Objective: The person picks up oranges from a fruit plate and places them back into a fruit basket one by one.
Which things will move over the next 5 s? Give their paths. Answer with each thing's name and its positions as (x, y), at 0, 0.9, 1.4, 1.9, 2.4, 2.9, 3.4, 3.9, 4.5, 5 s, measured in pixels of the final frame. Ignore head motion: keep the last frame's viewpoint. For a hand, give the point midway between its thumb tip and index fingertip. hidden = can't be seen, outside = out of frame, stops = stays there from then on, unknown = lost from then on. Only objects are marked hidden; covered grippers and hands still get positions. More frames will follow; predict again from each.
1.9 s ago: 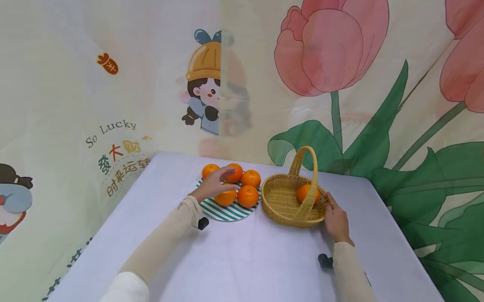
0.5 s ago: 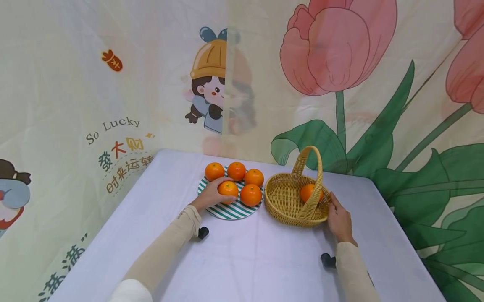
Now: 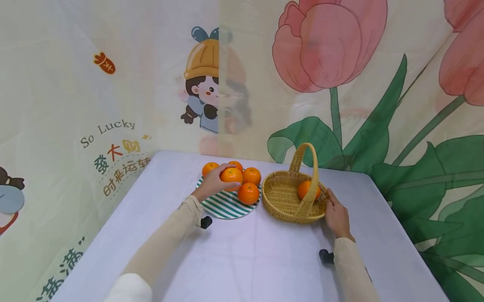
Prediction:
orange: (231, 179) (289, 192) (308, 196) (312, 203) (314, 204) (312, 204) (311, 205) (310, 205) (307, 205) (306, 205)
left hand: (236, 175) (296, 189) (312, 197) (317, 201) (319, 202) (317, 203) (317, 203) (315, 204) (310, 203) (306, 203)

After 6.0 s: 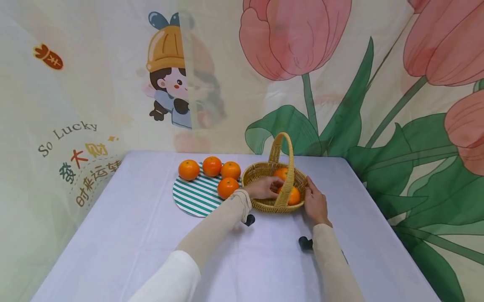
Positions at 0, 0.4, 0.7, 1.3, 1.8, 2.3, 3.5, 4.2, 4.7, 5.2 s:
orange: (228, 189) (228, 189) (228, 189) (228, 189) (227, 191) (225, 192) (247, 170) (266, 175) (266, 176) (266, 179)
left hand: (282, 193) (273, 183) (251, 177) (224, 186) (225, 189) (223, 190) (245, 169) (266, 174) stops

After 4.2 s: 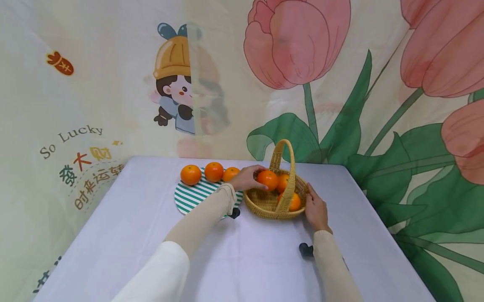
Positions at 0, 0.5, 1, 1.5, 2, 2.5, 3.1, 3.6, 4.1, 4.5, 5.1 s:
left hand: (267, 179) (267, 180) (267, 183) (267, 183) (266, 183) (267, 182) (246, 172) (211, 165) (193, 165) (190, 170) (192, 171)

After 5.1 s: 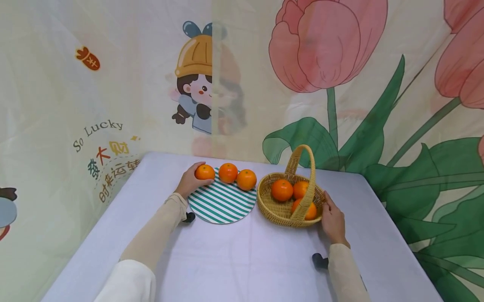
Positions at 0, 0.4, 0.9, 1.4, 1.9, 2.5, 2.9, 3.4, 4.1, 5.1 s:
orange: (205, 174) (203, 171) (213, 162) (239, 168) (268, 181) (284, 197) (284, 200) (284, 203) stops
left hand: (207, 171) (205, 167) (216, 159) (243, 165) (273, 179) (289, 197) (289, 200) (290, 205) (289, 208) (287, 212)

